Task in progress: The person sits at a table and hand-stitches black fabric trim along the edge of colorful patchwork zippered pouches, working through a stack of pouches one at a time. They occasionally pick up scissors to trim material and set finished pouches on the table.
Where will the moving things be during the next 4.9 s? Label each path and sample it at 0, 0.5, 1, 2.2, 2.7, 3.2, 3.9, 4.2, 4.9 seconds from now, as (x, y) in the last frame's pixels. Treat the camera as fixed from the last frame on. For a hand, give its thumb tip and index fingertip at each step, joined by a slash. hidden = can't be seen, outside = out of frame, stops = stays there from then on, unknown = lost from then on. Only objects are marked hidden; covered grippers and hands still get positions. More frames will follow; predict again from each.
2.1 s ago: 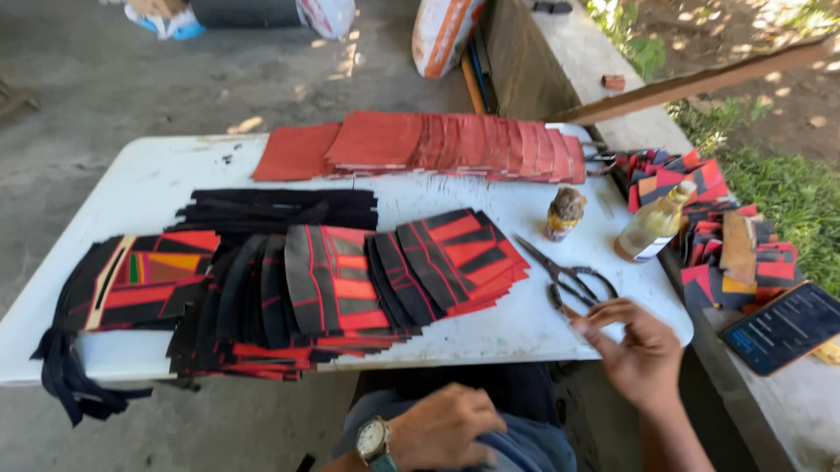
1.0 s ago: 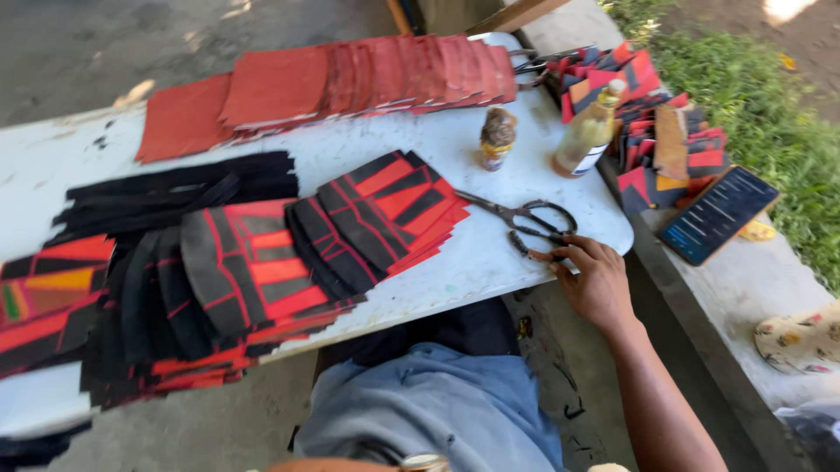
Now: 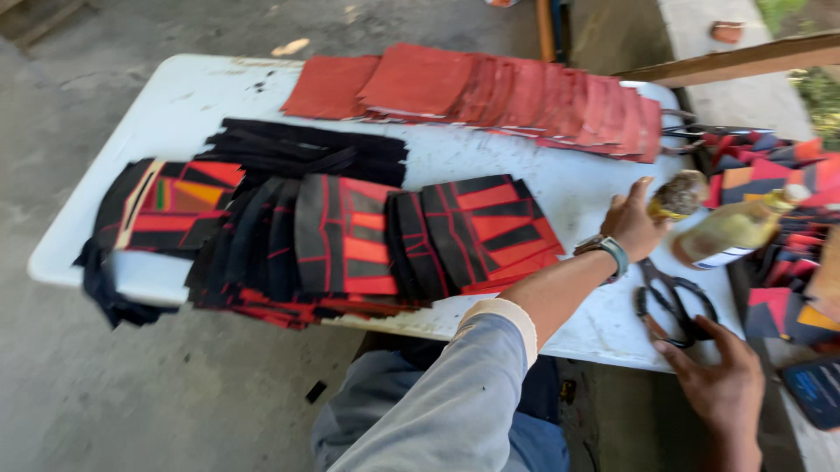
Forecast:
black-handled scissors: (669, 291) (666, 272) stops
stack of red and black patchwork panels: (374, 246) (374, 246) (374, 246) (389, 236) (404, 240) (373, 243) (369, 232) (377, 244) (377, 244)
left hand: (677, 217)/(656, 166) (483, 361)/(491, 335) (203, 234)/(199, 227) (370, 276)/(358, 213) (482, 196)/(453, 183) (437, 205)/(425, 183) (355, 100)/(346, 95) (331, 119)/(322, 107) (508, 123)/(505, 110)
right hand: (658, 345)/(700, 322) (618, 326)/(633, 317) (476, 266)/(476, 239) (458, 270)/(480, 224) (508, 295)/(530, 217) (459, 317)/(478, 244) (476, 311)/(488, 248) (483, 281)/(493, 233) (538, 134)/(541, 126)

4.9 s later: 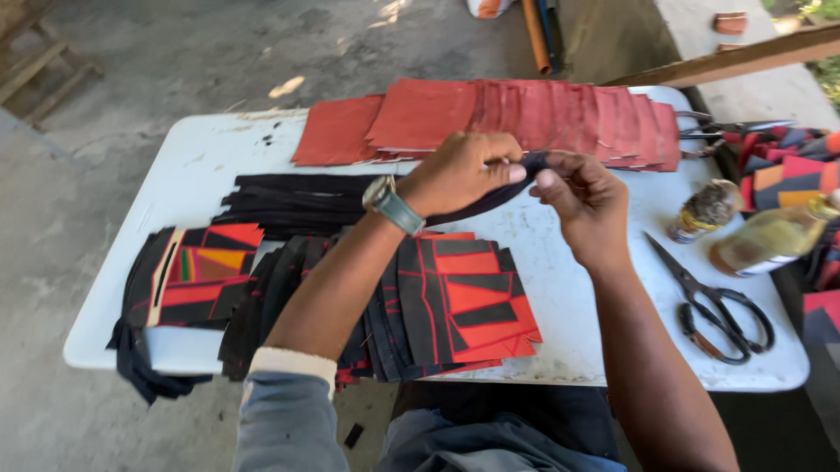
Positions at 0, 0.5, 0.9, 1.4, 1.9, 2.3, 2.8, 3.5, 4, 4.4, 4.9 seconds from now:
patchwork zippered pouch with red back: (421, 114) (421, 114) (421, 114) (421, 114) (421, 114) (421, 114) (421, 114) (421, 114) (417, 118) (525, 147) (641, 290)
black fabric trim strip: (505, 187) (564, 243) (675, 293) (751, 470) outside (636, 349) (673, 355) (469, 198) (480, 188) (488, 217) (486, 263)
left hand: (515, 176)/(510, 162) (548, 250)/(558, 247) (470, 225)/(468, 225) (387, 201)/(385, 196) (473, 224)/(472, 197) (618, 361)/(610, 355) (629, 373)/(624, 362) (486, 149)/(466, 150) (457, 135)/(453, 136) (503, 172)/(495, 168) (495, 248)/(504, 236)
right hand: (548, 181)/(549, 171) (575, 242)/(567, 239) (818, 325)/(809, 326) outside (816, 435)/(805, 417) (674, 332)/(671, 326) (723, 316)/(722, 310) (600, 317)/(602, 300) (592, 335)/(595, 322) (607, 289)/(663, 237) (711, 281)/(712, 262)

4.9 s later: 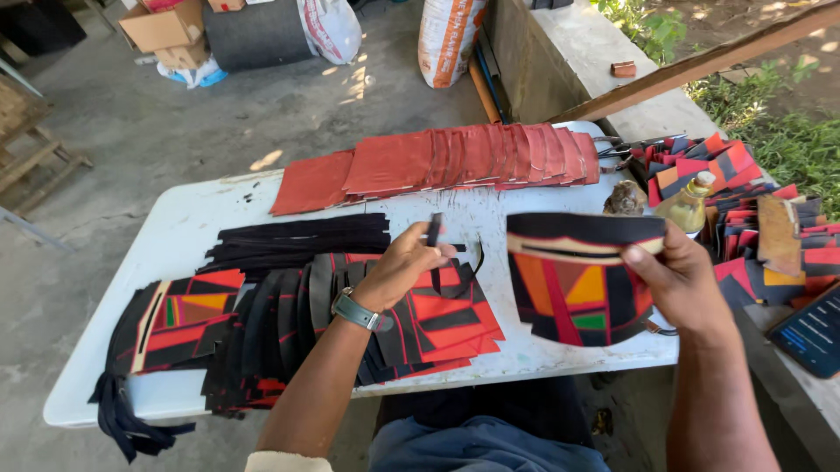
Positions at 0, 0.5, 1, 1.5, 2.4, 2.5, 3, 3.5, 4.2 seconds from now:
patchwork zippered pouch with red back: (581, 278) (555, 404) (562, 399) (565, 394) (565, 408) (567, 407) (541, 388) (567, 426) (562, 425)
black fabric trim strip: (438, 262) (526, 304) (523, 317) (523, 322) (508, 333) (510, 333) (535, 316) (537, 320) (540, 325)
left hand: (443, 247)/(451, 238) (503, 313)/(532, 293) (502, 324)/(537, 292) (510, 321)/(532, 300) (519, 313)/(529, 306) (520, 315)/(531, 308) (543, 318)/(536, 315) (529, 322)/(543, 313) (538, 329)/(544, 328)
right hand: (621, 251)/(619, 236) (554, 317)/(551, 322) (557, 319)/(560, 326) (548, 322)/(546, 322) (543, 328)/(545, 334) (545, 329)/(548, 336) (543, 344)/(538, 320) (576, 336)/(563, 319) (574, 328)/(565, 310)

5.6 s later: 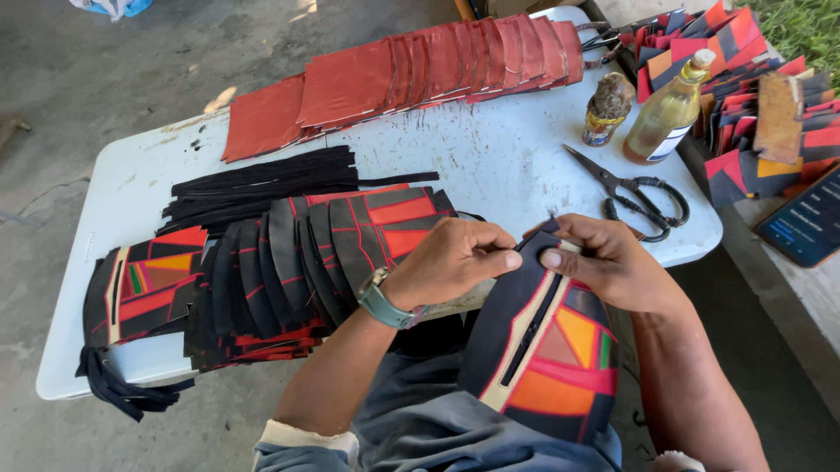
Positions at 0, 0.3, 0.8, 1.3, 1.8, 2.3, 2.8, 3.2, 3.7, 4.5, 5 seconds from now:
patchwork zippered pouch with red back: (541, 341) (558, 338) (557, 334) (563, 317) (558, 314) (564, 295) (561, 290) (571, 287) (569, 273) (551, 267) (546, 295)
black fabric trim strip: (522, 244) (518, 258) (515, 258) (515, 262) (510, 261) (507, 261) (507, 260) (506, 271) (498, 270) (487, 247) (505, 231)
left hand: (512, 259)/(513, 258) (501, 278)/(523, 256) (502, 279)/(523, 257) (501, 279)/(523, 260) (497, 275)/(515, 264) (485, 291)/(503, 278) (493, 285)/(492, 289) (477, 320)/(493, 293) (487, 318)/(489, 283) (479, 278)/(464, 272) (513, 244)/(502, 241)
right hand: (546, 256)/(532, 235) (575, 242)/(566, 220) (587, 229)/(581, 207) (601, 218)/(601, 192) (601, 210)/(605, 186) (610, 197)/(614, 173) (609, 198)/(611, 179) (618, 192)/(625, 171) (625, 186)/(640, 172) (582, 210)/(595, 189) (555, 232)/(563, 219)

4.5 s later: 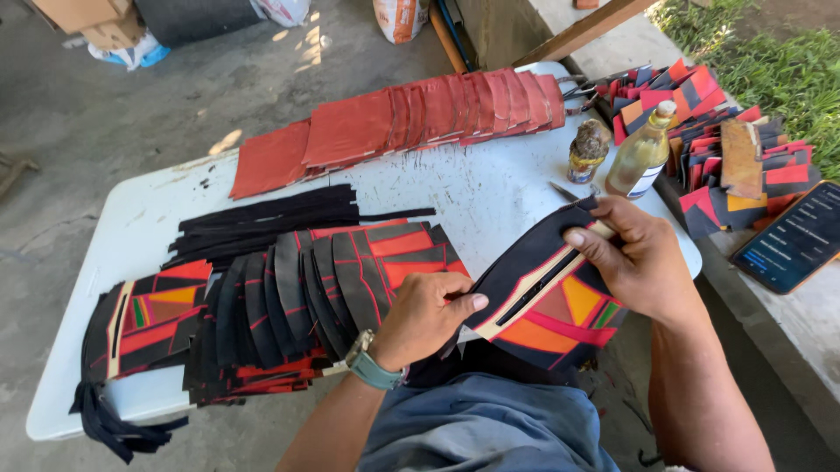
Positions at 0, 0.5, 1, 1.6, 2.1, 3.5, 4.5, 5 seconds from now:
black-handled scissors: (567, 194) (567, 194) (567, 194) (567, 194) (567, 194) (520, 277) stops
patchwork zippered pouch with red back: (549, 291) (538, 318) (517, 327) (559, 267) (528, 248) (505, 304) stops
black fabric trim strip: (488, 273) (501, 258) (509, 271) (485, 271) (440, 259) (437, 288) stops
left hand: (482, 302)/(468, 297) (512, 269)/(502, 268) (528, 278)/(518, 272) (479, 287)/(464, 287) (437, 241)/(448, 241) (431, 249)/(434, 249) stops
right hand: (574, 238)/(585, 219) (551, 258)/(557, 247) (541, 267)/(539, 266) (611, 200)/(618, 204) (503, 319)/(490, 302) (537, 295)/(525, 267) stops

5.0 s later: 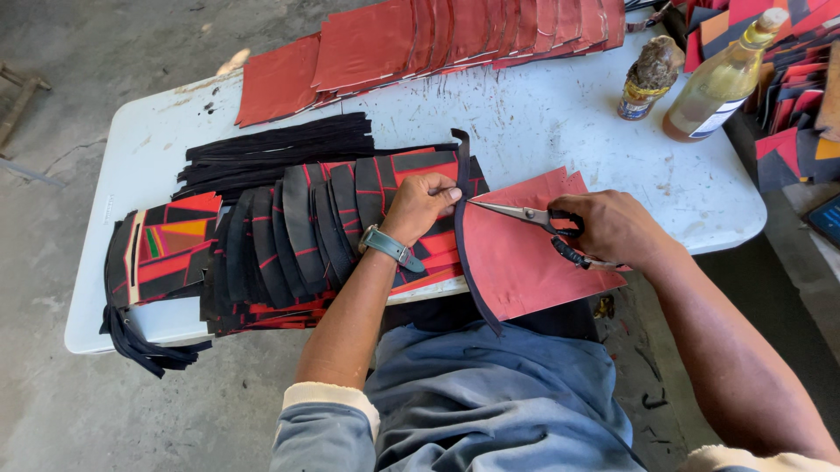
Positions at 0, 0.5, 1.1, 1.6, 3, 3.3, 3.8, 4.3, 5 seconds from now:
black-handled scissors: (549, 220) (573, 207) (617, 181) (626, 172) stops
patchwork zippered pouch with red back: (530, 252) (534, 248) (585, 117) (503, 203) (191, 241) stops
black fabric trim strip: (461, 231) (460, 225) (572, 155) (387, 250) (155, 287) stops
black fabric trim strip: (404, 149) (404, 149) (404, 149) (404, 149) (404, 149) (404, 149) (436, 82) (468, 71) (392, 57)
bundle of black fabric strips: (276, 151) (276, 151) (276, 151) (276, 151) (276, 151) (276, 145) (307, 105) (317, 122) (317, 122)
left hand: (457, 191)/(460, 189) (456, 188)/(458, 188) (511, 167)/(518, 165) (386, 263)/(356, 241) (291, 142)/(291, 119) (318, 141)/(328, 127) (393, 86)/(390, 59) (422, 99)/(424, 55) (435, 22)/(399, 21)
right hand: (569, 237)/(553, 212) (589, 229)/(583, 195) (640, 193)/(639, 164) (535, 233)/(530, 201) (457, 232)/(457, 223) (532, 194)/(532, 188) (481, 108)/(497, 81) (478, 80)/(478, 78) (505, 119)/(506, 99)

